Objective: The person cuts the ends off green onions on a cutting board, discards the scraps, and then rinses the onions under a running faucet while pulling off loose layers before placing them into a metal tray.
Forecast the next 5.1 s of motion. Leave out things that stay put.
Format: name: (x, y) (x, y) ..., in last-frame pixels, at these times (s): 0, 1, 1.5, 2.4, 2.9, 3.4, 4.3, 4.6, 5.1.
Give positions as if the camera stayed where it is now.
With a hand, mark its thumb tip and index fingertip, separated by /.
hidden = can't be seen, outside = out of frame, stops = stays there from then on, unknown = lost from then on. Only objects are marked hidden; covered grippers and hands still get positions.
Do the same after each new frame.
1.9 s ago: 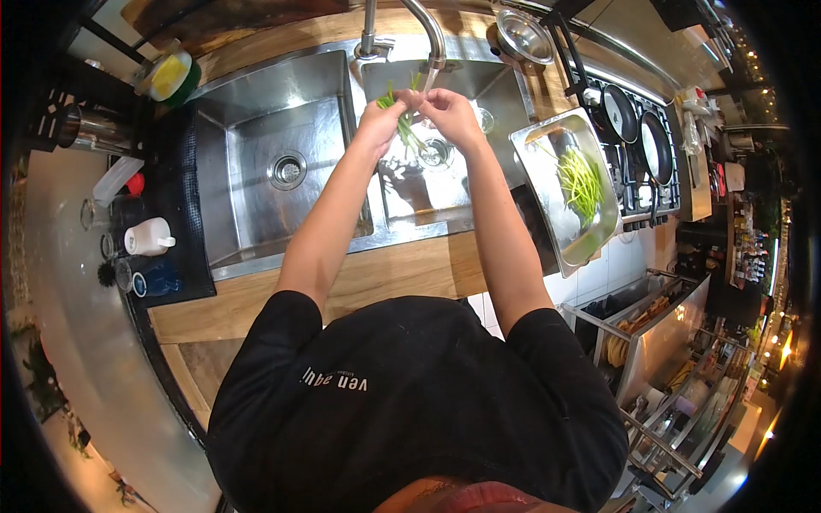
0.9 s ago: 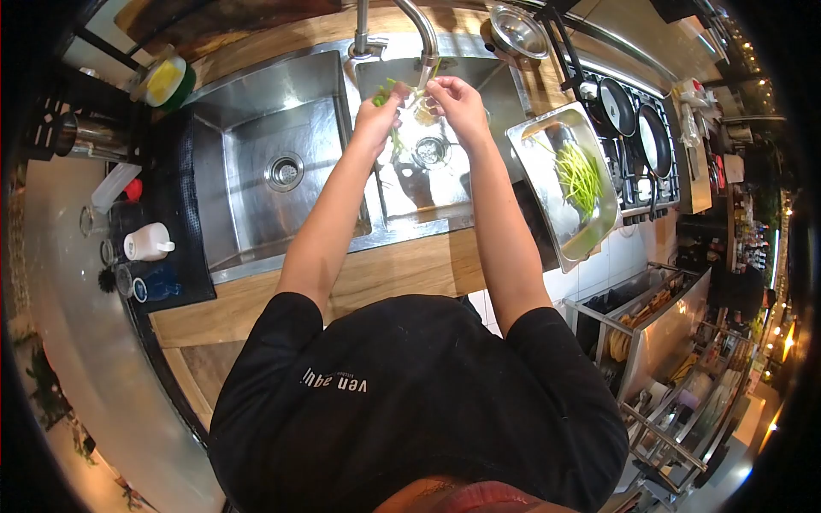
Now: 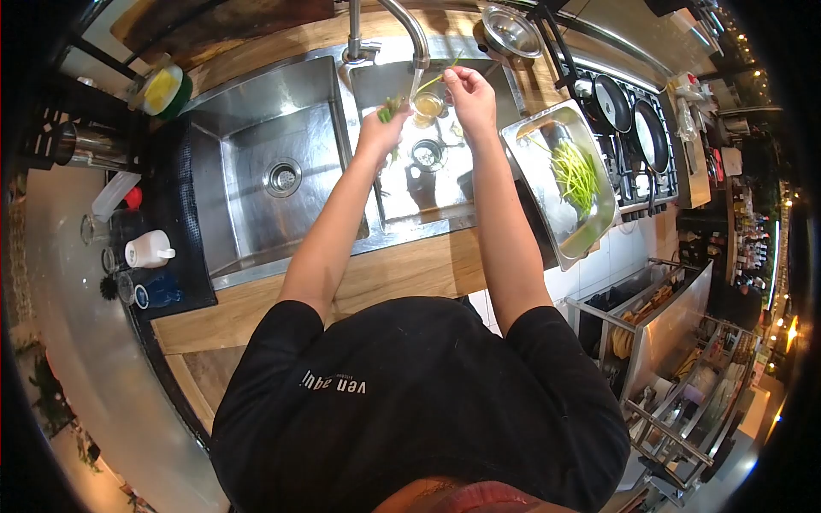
bunch of green onions: (387, 115) (403, 126) (399, 122) (354, 105) (384, 101) (384, 110) (395, 115) (382, 105) (382, 103)
single green onion: (436, 80) (560, 152) hidden hidden hidden hidden hidden hidden hidden
single green onion: hidden hidden hidden (440, 79) (419, 92) (413, 92) hidden hidden hidden
left hand: (411, 107)/(407, 110) (393, 91)/(417, 96) (400, 88)/(414, 94) (364, 88)/(374, 94) (413, 94)/(409, 91) (415, 106)/(410, 105) (412, 91)/(413, 96) (409, 88)/(411, 89) (404, 82)/(397, 87)
right hand: (448, 70)/(448, 69) (563, 152)/(567, 149) (414, 111)/(416, 108) (460, 74)/(456, 73) (424, 91)/(422, 91) (422, 97)/(419, 97) (430, 109)/(430, 110) (452, 120)/(454, 119) (462, 109)/(460, 106)

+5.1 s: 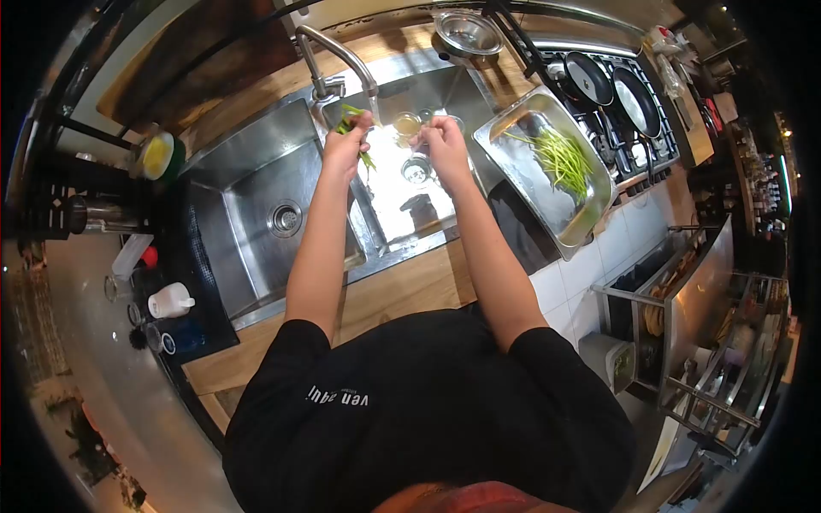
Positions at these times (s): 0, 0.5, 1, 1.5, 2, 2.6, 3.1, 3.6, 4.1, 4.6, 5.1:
bunch of green onions: (353, 135) (353, 144) (362, 138) (351, 139) (365, 136) (369, 156) (361, 150) (367, 152) (368, 150) (354, 145) (356, 130)
single green onion: hidden hidden (396, 120) (417, 117) (426, 125) (562, 161) hidden hidden hidden hidden hidden
left hand: (368, 111)/(364, 117) (376, 122)/(375, 124) (384, 119)/(384, 125) (367, 115)/(370, 118) (386, 126)/(383, 125) (386, 135)/(385, 130) (379, 138)/(379, 137) (374, 124)/(381, 125) (380, 124)/(388, 124) (376, 135)/(371, 138) (375, 111)/(376, 113)
right hand: (427, 123)/(425, 121) (392, 130)/(398, 127) (401, 122)/(403, 126) (418, 116)/(417, 116) (414, 135)/(416, 134) (580, 159)/(575, 161) (379, 119)/(390, 114) (574, 146)/(579, 145) (448, 120)/(445, 107) (367, 108)/(366, 105) (390, 124)/(395, 113)

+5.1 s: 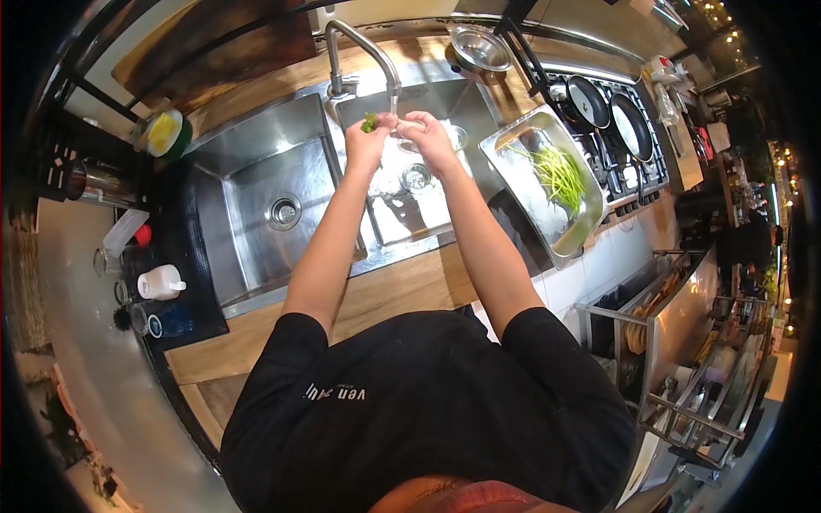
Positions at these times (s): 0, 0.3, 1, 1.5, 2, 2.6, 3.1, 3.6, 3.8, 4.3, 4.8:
bunch of green onions: (369, 127) (383, 137) (385, 142) (386, 140) (387, 160) (375, 147) (383, 139) (380, 134) (385, 132) (375, 125) (370, 120)
single green onion: hidden hidden hidden hidden (409, 112) (402, 116) (575, 174) hidden hidden hidden hidden
left hand: (391, 111)/(390, 114) (376, 103)/(401, 113) (374, 101)/(411, 117) (372, 101)/(402, 122) (387, 118)/(395, 139) (392, 128)/(396, 127) (375, 109)/(401, 116) (365, 105)/(385, 110) (376, 104)/(389, 111) (388, 115)/(391, 119) (383, 114)/(387, 121)
right hand: (403, 125)/(408, 116) (430, 141)/(430, 129) (409, 130)/(411, 128) (393, 118)/(402, 109) (417, 92)/(416, 93) (413, 104)/(414, 100) (579, 169)/(587, 167) (394, 143)/(399, 138) (393, 129)/(394, 131) stops

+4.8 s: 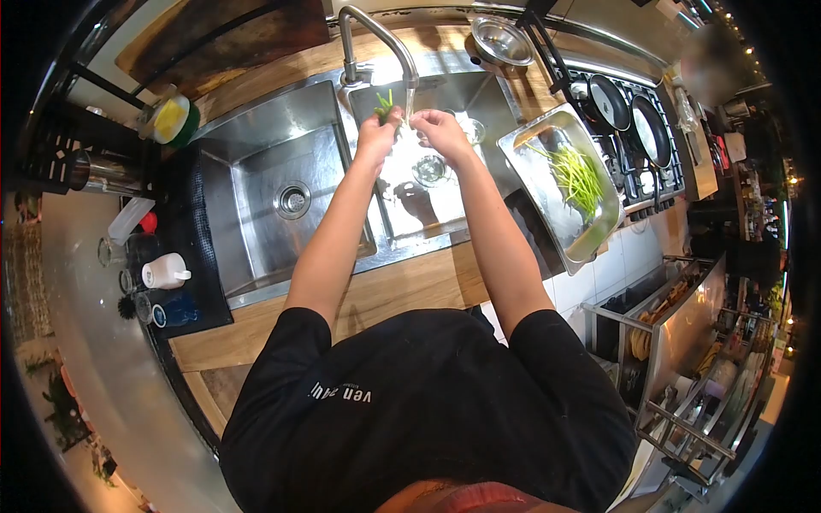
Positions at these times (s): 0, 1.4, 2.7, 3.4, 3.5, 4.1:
bunch of green onions: (385, 112) (386, 113) (399, 133) (374, 119) (376, 118) (382, 116)
left hand: (399, 105)/(402, 113) (404, 109)/(403, 110) (413, 117)/(414, 120) (394, 116)/(392, 118) stops
right hand: (410, 118)/(411, 119) (408, 117)/(407, 118) (570, 161)/(575, 156) (403, 121)/(402, 120) (401, 120)/(400, 119) (408, 110)/(407, 107)

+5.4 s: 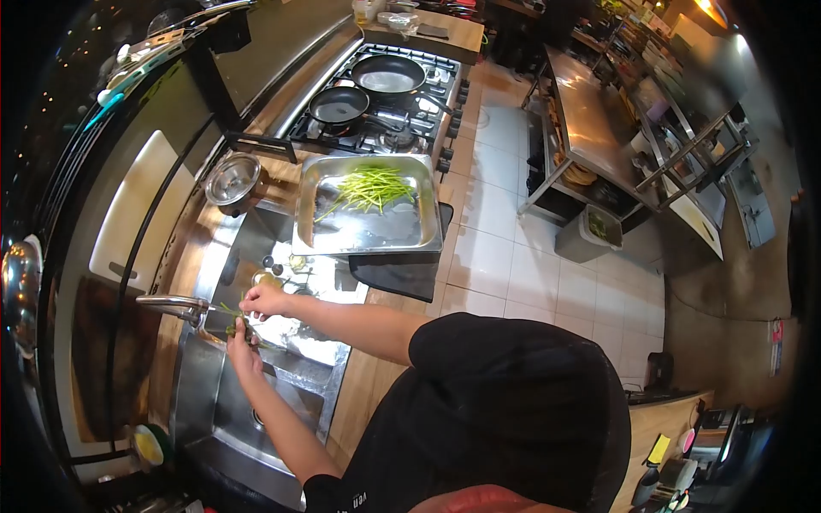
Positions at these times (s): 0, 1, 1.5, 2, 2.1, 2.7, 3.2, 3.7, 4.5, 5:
single green onion: (236, 312) (238, 312) (238, 288) (230, 299) (231, 297) (336, 198) hidden hidden hidden hidden
left hand: (238, 317)/(240, 315) (228, 322)/(235, 319) (230, 331)/(228, 326) (228, 321)/(233, 316) (233, 318)/(238, 316) (231, 315)/(239, 305) (234, 311)/(234, 306) (226, 318)/(232, 312) (244, 316)/(241, 315) (244, 315)/(244, 315)
right hand: (240, 302)/(245, 307) (242, 297)/(244, 300) (238, 278)/(238, 278) (227, 300)/(227, 297) (226, 296)/(227, 295) (321, 184)/(320, 177) (247, 311)/(241, 300) (241, 306)/(246, 307) (241, 298)/(242, 295) (239, 307)/(239, 308)

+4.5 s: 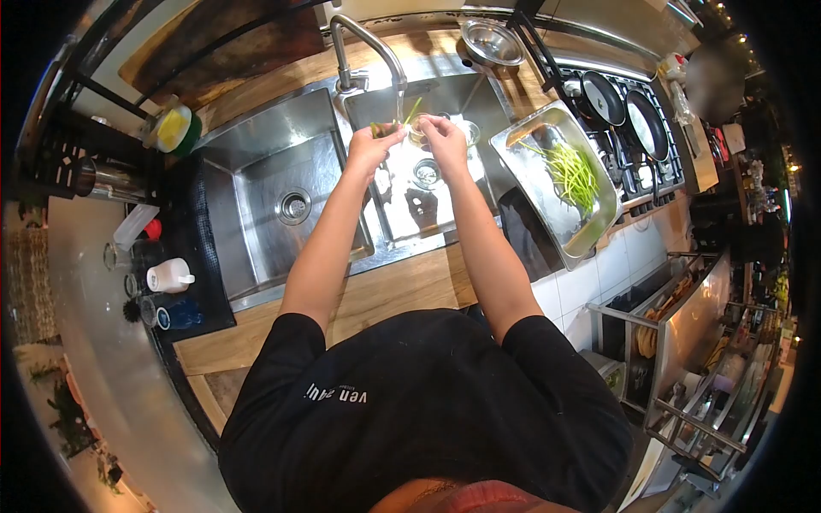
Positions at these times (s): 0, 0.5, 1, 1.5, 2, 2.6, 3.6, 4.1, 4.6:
bunch of green onions: (380, 131) (383, 132) (380, 132) (371, 122) (379, 126) (377, 130) (389, 118) (387, 112) (375, 117)
single green onion: (412, 113) (401, 115) (410, 131) (556, 148) hidden hidden hidden hidden hidden
left hand: (404, 130)/(399, 127) (406, 130)/(402, 129) (396, 128)/(396, 128) (389, 119)/(390, 119) (401, 124)/(398, 125) (393, 125)/(395, 125) (375, 97)/(385, 93) (398, 106)/(398, 97) (391, 105)/(393, 106)
right hand: (421, 118)/(420, 117) (412, 121)/(407, 122) (420, 122)/(414, 122) (559, 141)/(562, 137) (544, 149)/(543, 142) (404, 115)/(402, 114) (401, 127)/(408, 121) (400, 113)/(409, 109) (411, 116)/(406, 118)

